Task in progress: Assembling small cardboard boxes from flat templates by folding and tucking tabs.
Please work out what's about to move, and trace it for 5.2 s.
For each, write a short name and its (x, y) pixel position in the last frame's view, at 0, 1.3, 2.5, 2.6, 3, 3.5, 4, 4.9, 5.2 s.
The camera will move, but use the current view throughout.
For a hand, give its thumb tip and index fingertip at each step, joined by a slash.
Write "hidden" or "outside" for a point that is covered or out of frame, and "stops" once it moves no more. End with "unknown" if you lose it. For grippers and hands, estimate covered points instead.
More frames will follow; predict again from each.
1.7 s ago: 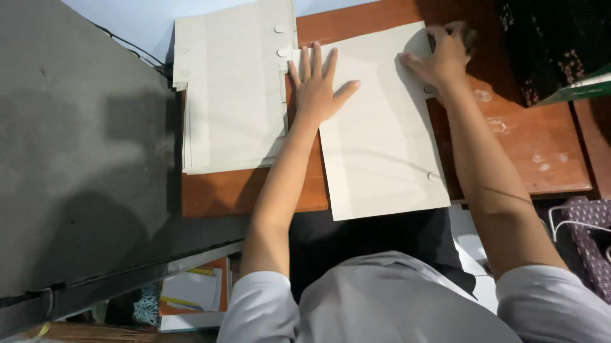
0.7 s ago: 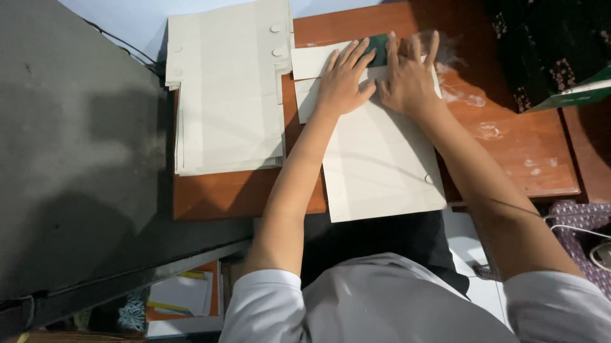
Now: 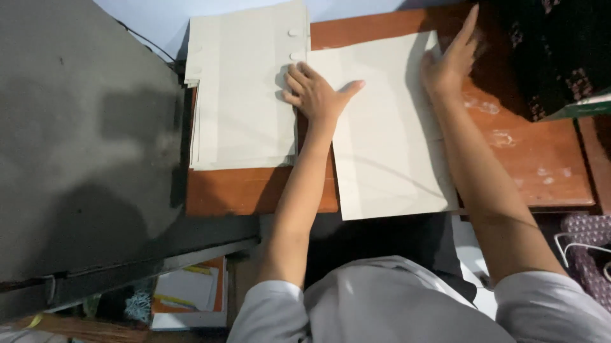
left hand: (363, 82)/(298, 65) (366, 89)/(362, 60) (384, 104)/(394, 68) (385, 115)/(410, 76) (394, 121)/(401, 78) (393, 108)/(403, 79) (371, 114)/(307, 92) (382, 124)/(351, 81) (383, 122)/(356, 79)
right hand: (434, 55)/(480, 8) (372, 79)/(365, 49) (398, 116)/(401, 85) (399, 124)/(398, 93) (397, 111)/(411, 65) (407, 132)/(417, 92) (421, 101)/(449, 50) (366, 98)/(365, 74) (367, 96)/(361, 75)

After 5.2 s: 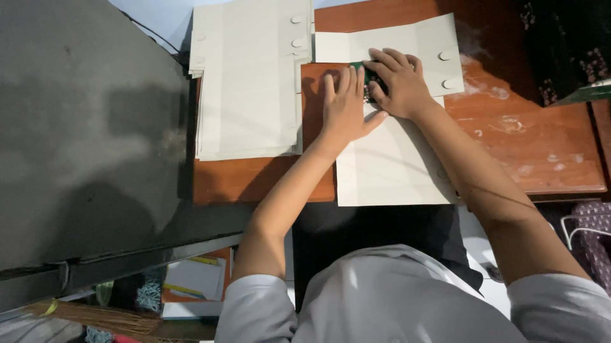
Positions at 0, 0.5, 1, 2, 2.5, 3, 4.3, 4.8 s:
green printed cardboard box template: (391, 111) (392, 110) (391, 110) (395, 71) (395, 70) stops
left hand: (387, 111)/(359, 67) (381, 122)/(361, 83) (379, 142)/(381, 117) (407, 110)/(424, 75) (408, 105)/(417, 75) (414, 107)/(417, 67) (384, 124)/(384, 103) (399, 133)/(372, 95)
right hand: (370, 84)/(365, 63) (370, 81)/(367, 62) (372, 80)/(367, 61) (418, 106)/(414, 103) (421, 113)/(433, 68) (422, 101)/(438, 65) (395, 92)/(387, 64) (447, 117)/(464, 94)

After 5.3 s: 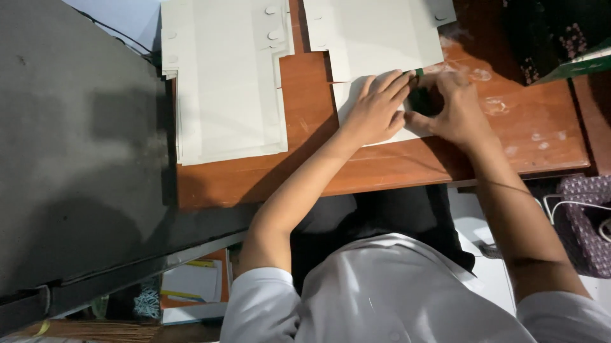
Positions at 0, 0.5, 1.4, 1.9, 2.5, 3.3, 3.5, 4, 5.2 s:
left hand: (401, 116)/(410, 87) (400, 110)/(413, 78) (381, 126)/(357, 103) (387, 130)/(360, 96) (379, 161)/(365, 136) (412, 167)/(403, 124) (413, 173)/(414, 124) (411, 166)/(416, 125) (389, 166)/(386, 141)
right hand: (407, 117)/(420, 83) (409, 156)/(431, 103) (439, 121)/(438, 72) (385, 101)/(368, 65) (382, 100)/(366, 66) (417, 144)/(433, 123) (408, 152)/(412, 135) (414, 149)/(449, 108) (444, 125)/(463, 97)

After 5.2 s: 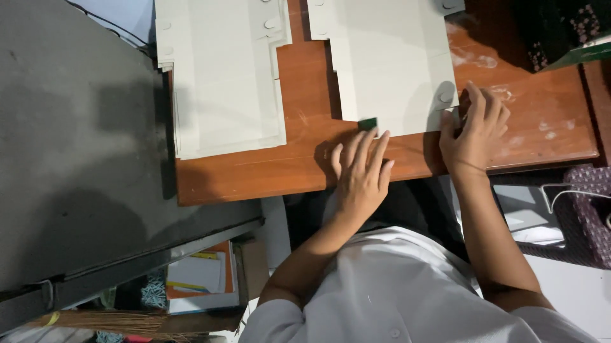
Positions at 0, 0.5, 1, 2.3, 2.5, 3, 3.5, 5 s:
green printed cardboard box template: (390, 42) (393, 39) (392, 40) (392, 38) (392, 40) (402, 40) (397, 32) (403, 40)
left hand: (391, 159)/(388, 134) (391, 165)/(377, 134) (374, 178)/(382, 152) (381, 110)/(372, 91) (361, 113)/(347, 84) (358, 80)/(351, 69) (391, 66)/(385, 43) (360, 96)/(361, 74)
right hand: (448, 117)/(468, 87) (403, 126)/(395, 107) (402, 128)/(395, 107) (398, 109)/(413, 75) (428, 108)/(438, 77) (455, 70)/(469, 70) (403, 61)/(411, 27) (428, 93)/(434, 71)

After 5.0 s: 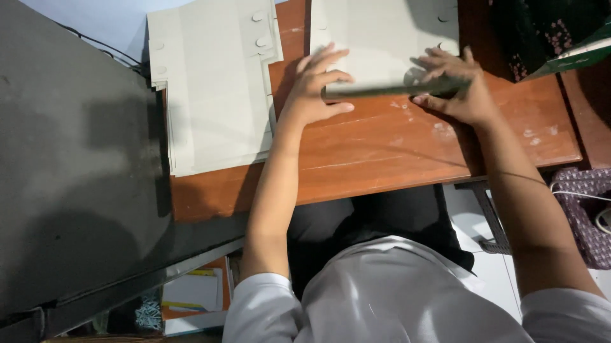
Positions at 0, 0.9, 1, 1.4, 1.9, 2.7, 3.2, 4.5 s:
green printed cardboard box template: (390, 55) (379, 59) (379, 60) (376, 60) (374, 55) (384, 52) (382, 74) (377, 114)
left hand: (351, 109)/(350, 89) (381, 87)/(371, 56) (383, 94)/(367, 56) (358, 103)/(326, 56) (368, 101)/(318, 62) (344, 86)/(327, 66) (281, 92)/(294, 101) (355, 88)/(351, 51)
right hand: (415, 105)/(420, 84) (385, 77)/(389, 46) (377, 86)/(386, 50) (413, 84)/(422, 35) (407, 75)/(429, 33) (406, 76)/(449, 24) (432, 91)/(460, 13) (360, 90)/(351, 51)

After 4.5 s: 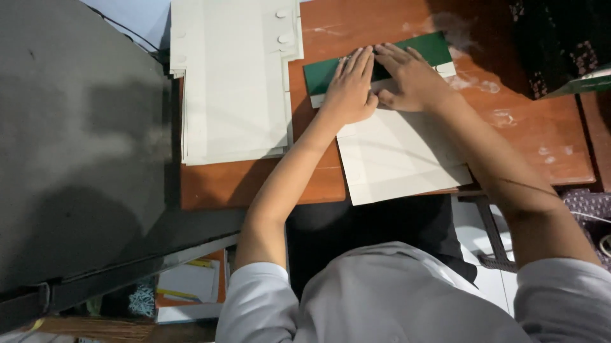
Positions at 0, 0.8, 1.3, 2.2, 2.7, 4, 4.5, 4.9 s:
green printed cardboard box template: (393, 119) (404, 118) (416, 111) (415, 97) (393, 86) (401, 67) stops
left hand: (373, 92)/(373, 54) (346, 79)/(339, 52) (372, 138)/(382, 108) (381, 128)/(396, 114) (375, 128)/(376, 121) (401, 96)/(400, 94) (401, 91)/(404, 84) (401, 90)/(404, 82)
right hand: (380, 94)/(374, 54) (428, 87)/(471, 22) (458, 97)/(472, 82) (425, 48)/(406, 50) (410, 132)/(426, 124) (407, 130)/(425, 113) (398, 137)/(421, 127) (409, 135)/(421, 112)

